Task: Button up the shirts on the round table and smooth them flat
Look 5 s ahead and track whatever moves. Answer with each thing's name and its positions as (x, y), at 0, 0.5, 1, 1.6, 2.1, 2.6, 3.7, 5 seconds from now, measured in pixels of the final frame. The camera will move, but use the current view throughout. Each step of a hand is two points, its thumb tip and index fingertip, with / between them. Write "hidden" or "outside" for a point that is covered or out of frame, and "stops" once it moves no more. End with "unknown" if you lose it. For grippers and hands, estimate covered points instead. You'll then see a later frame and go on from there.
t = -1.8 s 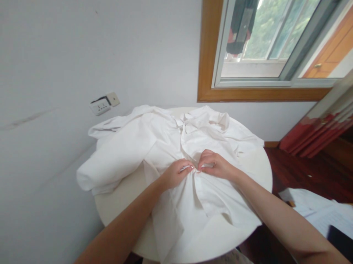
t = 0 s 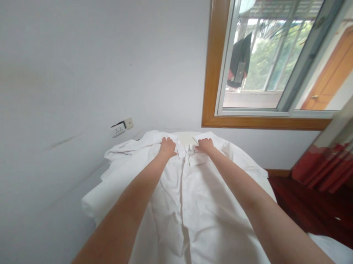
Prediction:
white button-up shirt: (186, 205) (188, 206) (191, 241) hidden (122, 190) (111, 163) (127, 179) (116, 186)
white button-up shirt: (248, 163) (248, 163) (248, 163) (248, 163) (248, 163) (248, 163) (232, 158) (219, 201)
left hand: (177, 152)/(175, 147) (180, 140)/(179, 144) (186, 129)/(187, 124) (193, 166)/(170, 139) unknown
right hand: (196, 147)/(199, 144) (199, 155)/(200, 153) (189, 133)/(188, 126) (193, 128)/(196, 115) (184, 148)/(182, 137) (200, 162)/(195, 158) (227, 159)/(235, 158) (220, 186)/(221, 175)

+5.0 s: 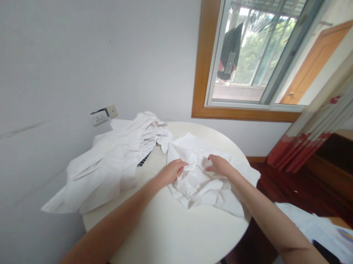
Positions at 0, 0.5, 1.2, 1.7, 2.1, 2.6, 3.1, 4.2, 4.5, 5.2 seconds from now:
white button-up shirt: (207, 180) (202, 197) (198, 204) (198, 203) (196, 189) (192, 197) (194, 195) (192, 196) (191, 189) (191, 186)
left hand: (183, 169)/(189, 167) (181, 256)/(177, 263) (188, 173)/(187, 171) (177, 163)/(177, 165) (139, 127)/(142, 128) (184, 172)/(188, 160) (179, 168)/(179, 169) (186, 148)/(188, 148) (182, 151)/(185, 146) (184, 148)/(187, 147)
right hand: (207, 170)/(208, 161) (210, 133)/(210, 127) (212, 181)/(204, 167) (222, 164)/(217, 165) (240, 136)/(235, 138) (203, 159)/(198, 155) (221, 143)/(216, 140) (191, 161)/(189, 156) (189, 149)/(186, 146) (191, 147)/(189, 146)

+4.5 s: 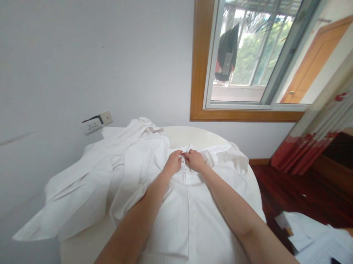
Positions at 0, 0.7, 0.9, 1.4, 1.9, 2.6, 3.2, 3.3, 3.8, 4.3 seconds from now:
white button-up shirt: (189, 205) (190, 204) (191, 205) (191, 203) (191, 203) (192, 202) stops
left hand: (180, 158)/(183, 153) (182, 156)/(186, 153) (182, 155)/(186, 155) (184, 156)/(184, 156) (184, 157)/(184, 157) (181, 156)/(186, 154) (186, 161)/(190, 161) stops
right hand: (187, 157)/(184, 153) (189, 154)/(187, 153) (189, 153)/(187, 152) (188, 155)/(186, 154) (187, 158)/(184, 155) (195, 149)/(194, 148) (197, 145)/(196, 145) (197, 145)/(196, 145) (195, 147)/(195, 147) (195, 148)/(195, 148)

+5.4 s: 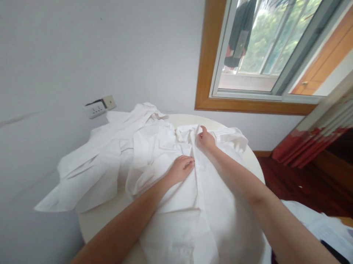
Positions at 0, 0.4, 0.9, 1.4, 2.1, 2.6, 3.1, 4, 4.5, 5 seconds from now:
left hand: (193, 163)/(196, 163) (193, 164)/(197, 163) (191, 165)/(196, 162) (195, 164)/(195, 163) (195, 165)/(195, 166) (196, 166)/(196, 168) (196, 169)/(196, 167) (195, 168)/(193, 170) (195, 168)/(193, 169) (194, 174)/(199, 171)
right hand: (200, 136)/(201, 128) (200, 161)/(190, 160) (200, 159)/(197, 160) (199, 159)/(197, 160) (201, 168)/(198, 166) (200, 169)/(199, 168) (201, 166)/(200, 165) (197, 168)/(198, 170) (200, 165)/(201, 167) (199, 156)/(198, 159)

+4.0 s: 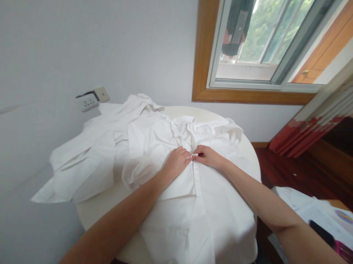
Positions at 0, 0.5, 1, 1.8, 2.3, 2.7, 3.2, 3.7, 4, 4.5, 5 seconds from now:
white button-up shirt: (195, 177) (196, 176) (196, 177) (195, 178) (194, 178) (195, 178) (194, 177) (195, 177) (196, 177) (198, 172) (196, 165)
left hand: (191, 158)/(189, 160) (192, 158)/(190, 159) (190, 164)/(195, 161) (193, 167)/(193, 163) (192, 167)/(193, 165) (192, 167)/(195, 163) (191, 165)/(194, 166) (192, 166)/(192, 166) (192, 165)/(195, 164) (193, 165)/(196, 160) (200, 195)/(192, 198)
right hand: (193, 158)/(194, 160) (196, 155)/(197, 157) (195, 147)/(194, 149) (193, 134)/(193, 133) (193, 159)/(189, 159) (195, 158)/(197, 165) (195, 165)/(195, 166) (195, 169)/(198, 169) (195, 168)/(198, 169) (202, 147)/(205, 152) (201, 137)/(202, 138)

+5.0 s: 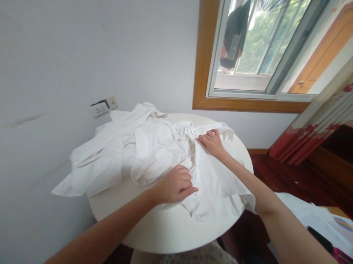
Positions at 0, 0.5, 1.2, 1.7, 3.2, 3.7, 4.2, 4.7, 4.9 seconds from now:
white button-up shirt: (194, 165) (195, 163) (194, 162) (193, 162) (189, 165) (190, 165) (190, 167) (189, 166) (188, 171)
left hand: (197, 190)/(190, 193) (198, 165)/(196, 162) (193, 164)/(195, 162) (191, 161)/(193, 162) (189, 160)/(191, 161) (189, 160)/(193, 161) (191, 159)/(192, 163) (185, 153)/(187, 158) (186, 153)/(189, 163)
right hand: (199, 140)/(200, 142) (201, 139)/(202, 140) (202, 138)/(203, 140) (202, 140)/(202, 141) (191, 161)/(190, 159) (192, 161)/(194, 162) stops

